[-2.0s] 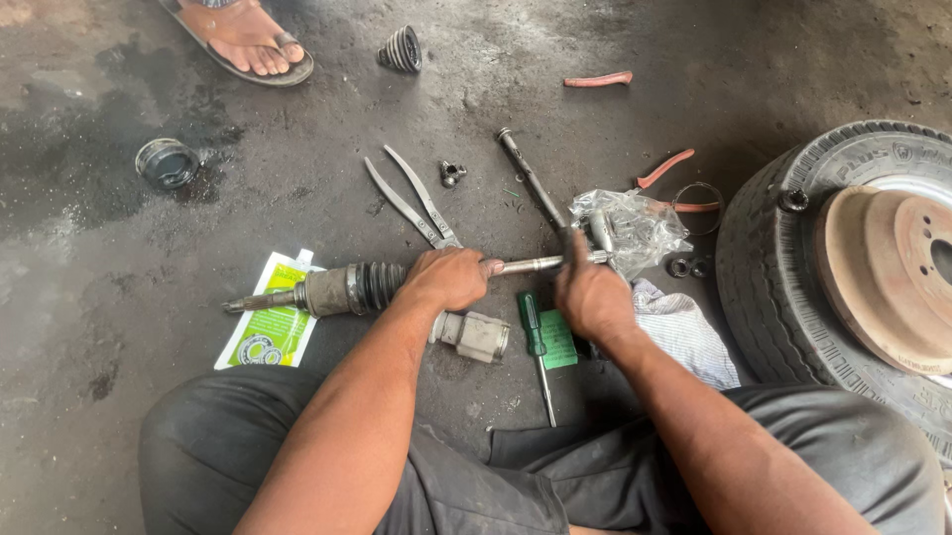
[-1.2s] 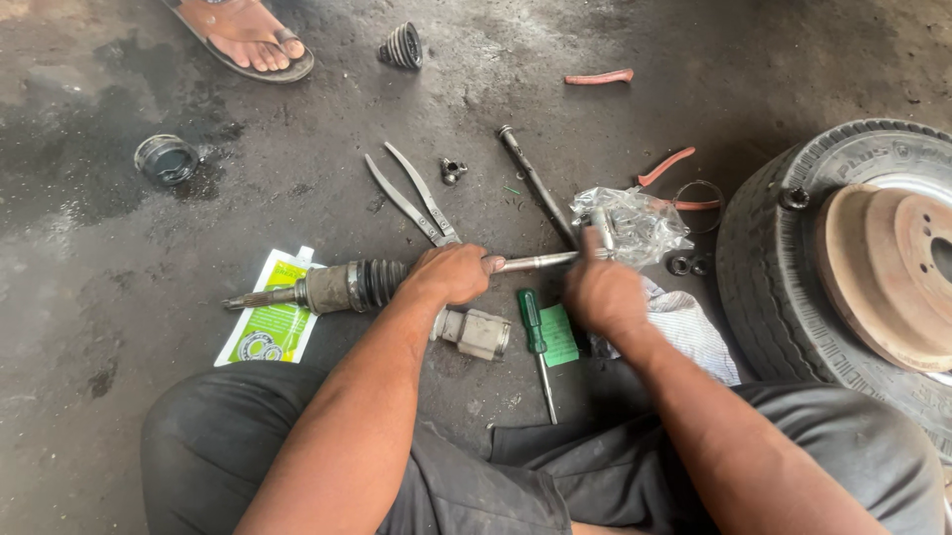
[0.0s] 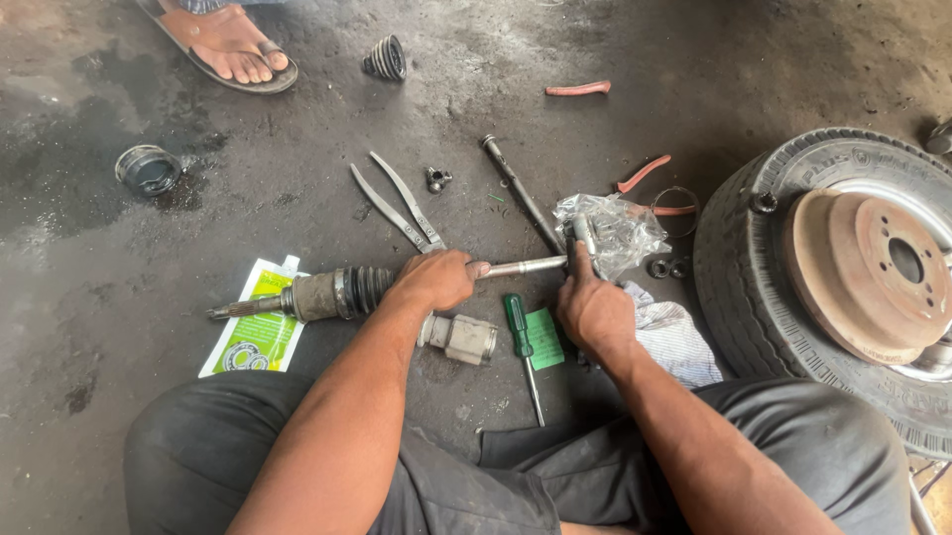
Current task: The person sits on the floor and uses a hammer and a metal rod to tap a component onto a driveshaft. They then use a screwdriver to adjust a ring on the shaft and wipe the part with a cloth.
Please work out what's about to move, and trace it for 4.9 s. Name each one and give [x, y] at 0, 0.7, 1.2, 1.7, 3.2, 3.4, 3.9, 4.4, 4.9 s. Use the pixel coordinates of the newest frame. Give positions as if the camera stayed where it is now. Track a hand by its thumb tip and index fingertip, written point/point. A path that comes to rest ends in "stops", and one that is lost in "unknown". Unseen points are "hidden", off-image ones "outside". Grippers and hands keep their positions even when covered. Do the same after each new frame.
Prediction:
driveshaft with black rubber boot: [378, 288] [378, 289] [376, 288] [378, 288] [389, 272] stops
right hand: [568, 278]/[587, 234] [575, 276]/[590, 233] [580, 252]/[597, 221] [577, 261]/[593, 223] [587, 277]/[607, 242] [554, 293]/[563, 246] [552, 291]/[564, 241] [558, 263]/[573, 229] [543, 279]/[553, 237]

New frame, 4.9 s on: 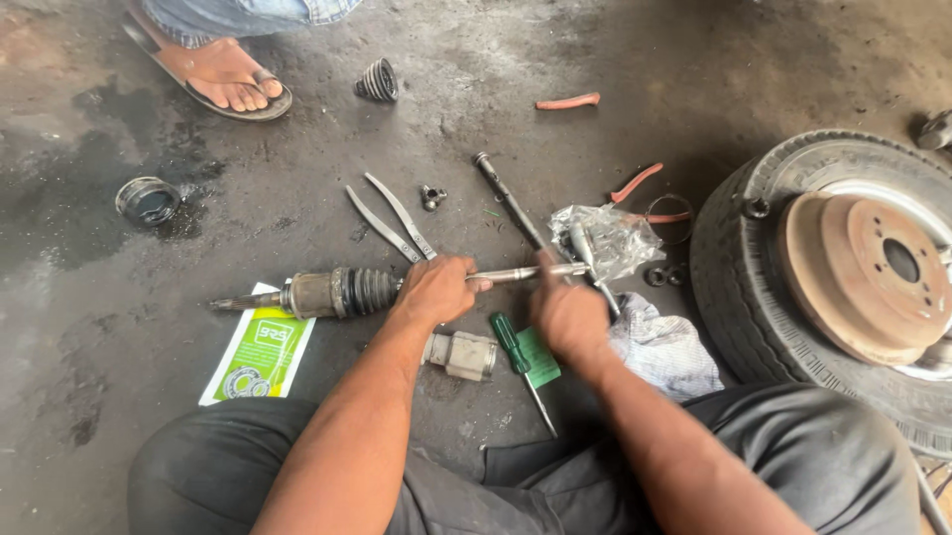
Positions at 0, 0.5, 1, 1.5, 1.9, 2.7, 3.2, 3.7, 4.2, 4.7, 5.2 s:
driveshaft with black rubber boot: [387, 290] [384, 286] [365, 280] [386, 240] [388, 282] [406, 302] [384, 304] [385, 300] [385, 298] [385, 305] [387, 310]
flat gray metal scraper: hidden hidden hidden [573, 238] [583, 203] [522, 262] [521, 261] [528, 255] [521, 252] [525, 256] [512, 270]
left hand: [486, 284]/[470, 277] [487, 281]/[467, 273] [491, 250]/[453, 245] [171, 191]/[291, 210] [293, 269]/[332, 274] [454, 301]/[448, 253] [483, 306]/[464, 255] [484, 304]/[463, 257] [486, 298]/[465, 252] [486, 328]/[471, 259] [485, 332]/[471, 265]
right hand: [537, 292]/[545, 250] [524, 303]/[527, 252] [564, 337]/[543, 290] [575, 253]/[559, 256] [587, 228]/[569, 235] [524, 266]/[526, 246] [522, 258]/[526, 238] [529, 252]/[538, 241] [529, 244]/[536, 241] [533, 252]/[534, 249] [515, 270]/[522, 264]

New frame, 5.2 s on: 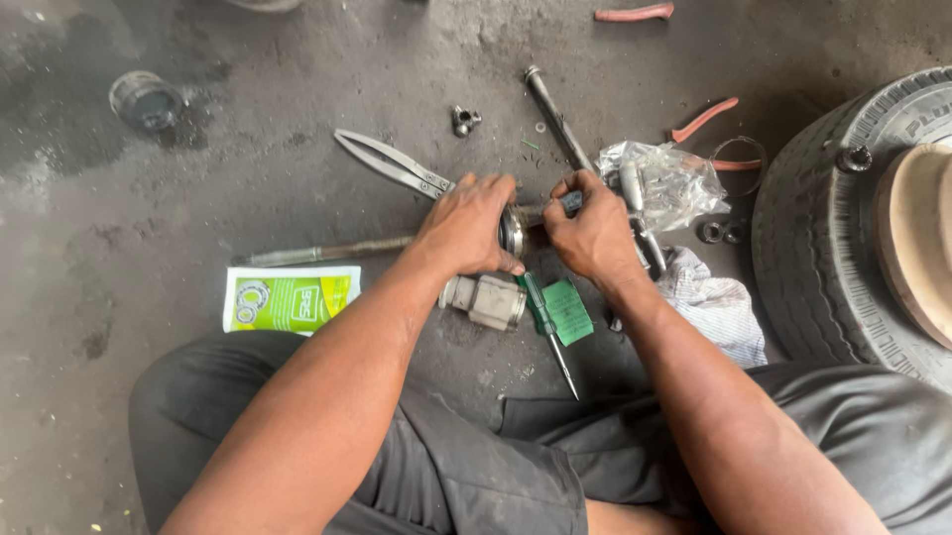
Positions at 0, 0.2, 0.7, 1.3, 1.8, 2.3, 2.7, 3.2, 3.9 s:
flat gray metal scraper: [553, 208] [568, 199] [569, 198] [563, 199] [548, 210] [567, 196] [550, 205] [570, 194] [554, 204]
left hand: [517, 275]/[507, 199] [510, 282]/[510, 198] [509, 284]/[510, 204] [511, 284]/[513, 201] [513, 280]/[515, 200] [524, 265]/[510, 183] [518, 265]/[515, 181] stops
right hand: [557, 208]/[565, 201] [575, 189]/[581, 181] [575, 191]/[583, 183] [568, 191]/[578, 185] [553, 206]/[562, 199] [573, 184]/[578, 181] [557, 199]/[561, 193] [574, 177]/[579, 173] [557, 196]/[561, 189]

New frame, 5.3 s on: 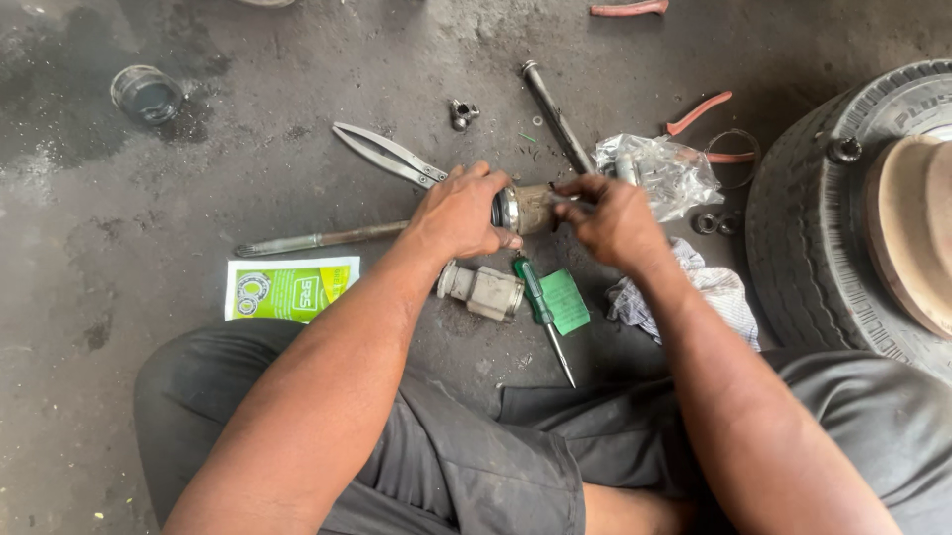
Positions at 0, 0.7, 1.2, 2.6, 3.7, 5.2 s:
driveshaft with black rubber boot: [405, 227] [403, 226] [408, 226] [409, 226] [406, 258] [401, 245]
right hand: [557, 206]/[558, 194] [564, 206]/[567, 192] [536, 207]/[531, 189] [552, 208]/[548, 198] [541, 232]/[540, 213] [559, 221]/[560, 208]

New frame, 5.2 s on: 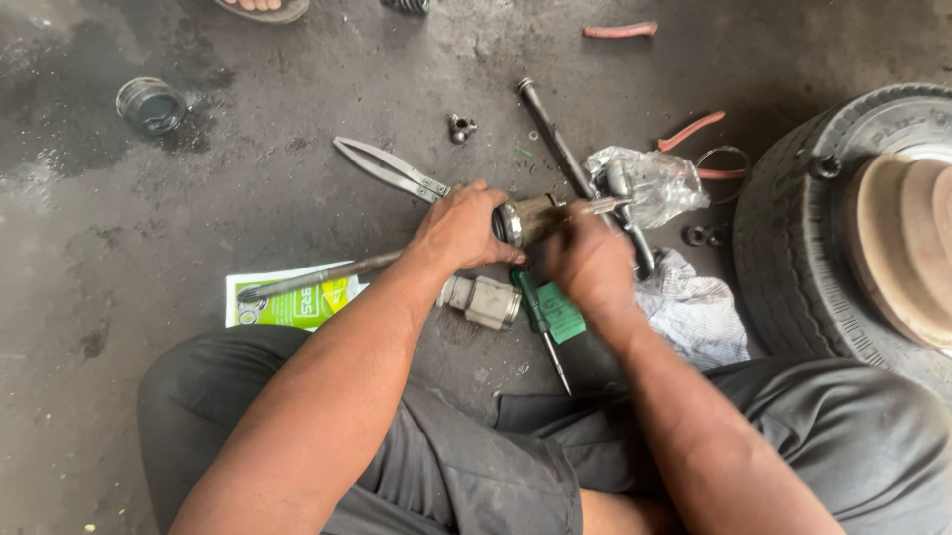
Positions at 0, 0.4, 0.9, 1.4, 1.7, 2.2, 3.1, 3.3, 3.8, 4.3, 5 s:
driveshaft with black rubber boot: [402, 256] [403, 255] [401, 258] [401, 258] [402, 256] [402, 257] [426, 254] [398, 260] [416, 255] [411, 253] [411, 247]
right hand: [555, 233]/[556, 220] [543, 238]/[546, 219] [549, 241]/[548, 226] [561, 234]/[561, 221] [549, 240]/[550, 224] [554, 237]/[547, 218] [554, 232]/[561, 203] [559, 218]/[560, 198] [566, 211]/[565, 194] [559, 211]/[565, 188] [530, 245]/[539, 204]

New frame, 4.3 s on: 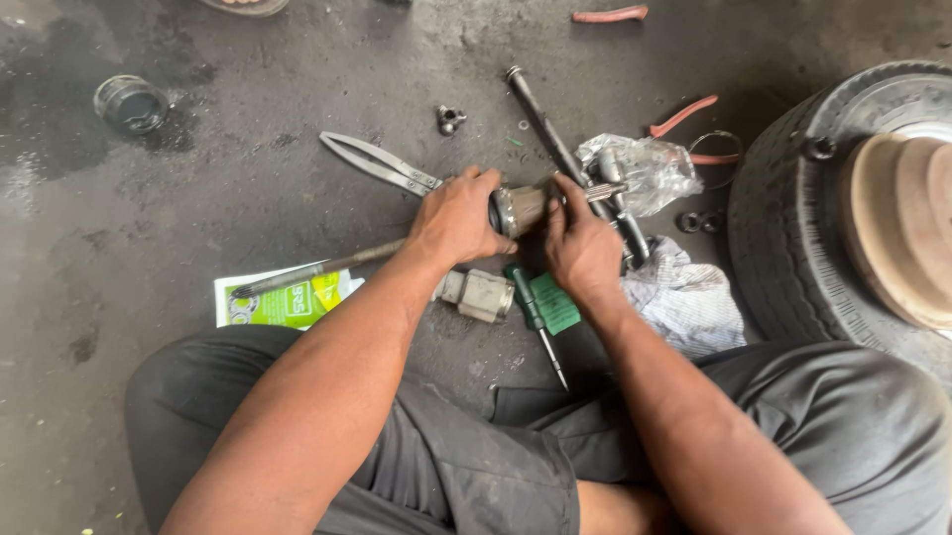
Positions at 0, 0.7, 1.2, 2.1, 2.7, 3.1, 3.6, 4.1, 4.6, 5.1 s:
right hand: [551, 200]/[557, 176] [522, 234]/[530, 193] [527, 220]/[529, 177] [535, 229]/[534, 177] [537, 237]/[546, 186] [539, 233]/[544, 174] [543, 220]/[552, 169] [533, 212]/[534, 180] [540, 219]/[542, 189] [559, 216]/[560, 188]

